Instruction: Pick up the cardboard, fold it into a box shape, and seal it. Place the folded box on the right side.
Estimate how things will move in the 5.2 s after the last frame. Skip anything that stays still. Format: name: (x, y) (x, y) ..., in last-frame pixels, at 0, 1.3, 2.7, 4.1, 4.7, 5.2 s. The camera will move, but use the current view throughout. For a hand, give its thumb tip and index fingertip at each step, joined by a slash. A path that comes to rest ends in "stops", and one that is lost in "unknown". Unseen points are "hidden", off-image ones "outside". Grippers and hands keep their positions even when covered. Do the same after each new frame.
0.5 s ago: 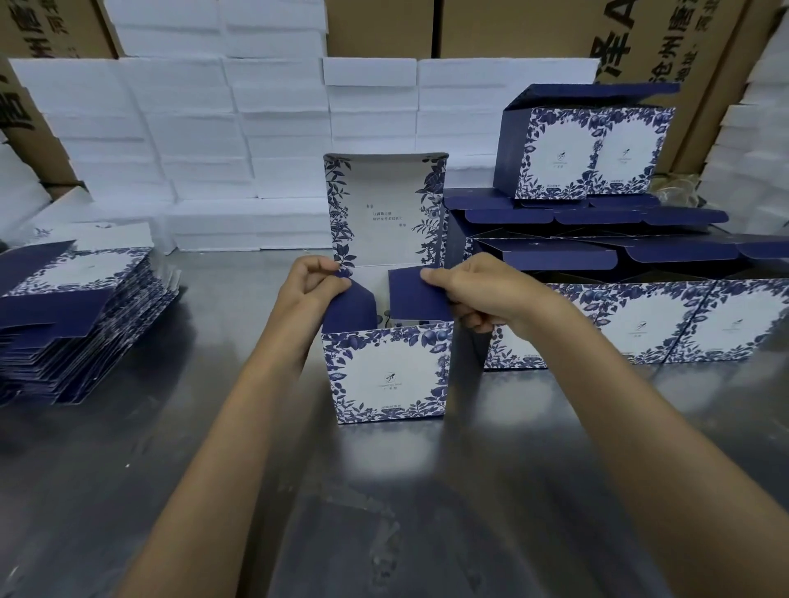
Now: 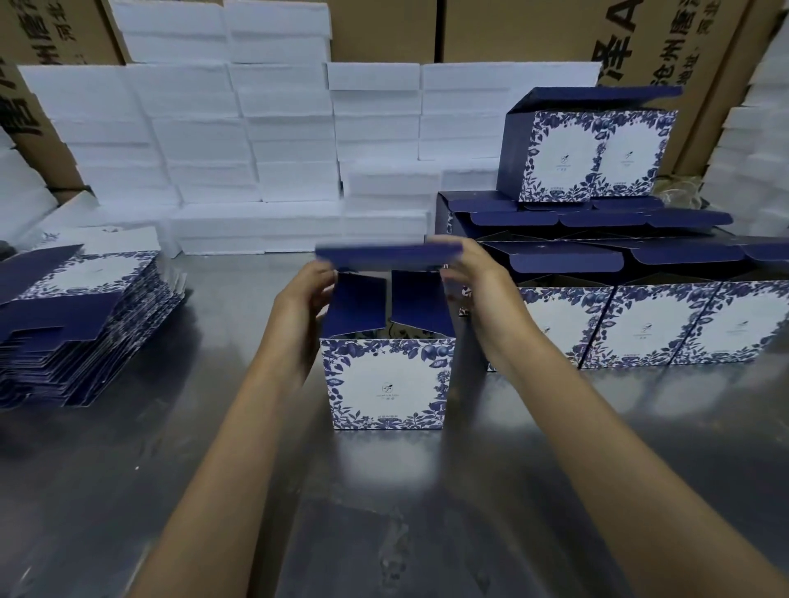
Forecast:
navy and white floral cardboard box: (388, 351) (404, 378) (412, 337) (408, 323) (446, 170) (494, 136)
left hand: (337, 277)/(353, 269) (349, 272)/(358, 296) (412, 329)/(405, 303) (393, 320)/(353, 273) (447, 194)/(390, 132) (485, 154)/(453, 113)
right hand: (444, 250)/(419, 247) (423, 277)/(443, 287) (420, 330)/(415, 305) (453, 311)/(441, 288) (487, 181)/(505, 92) (535, 120)/(528, 73)

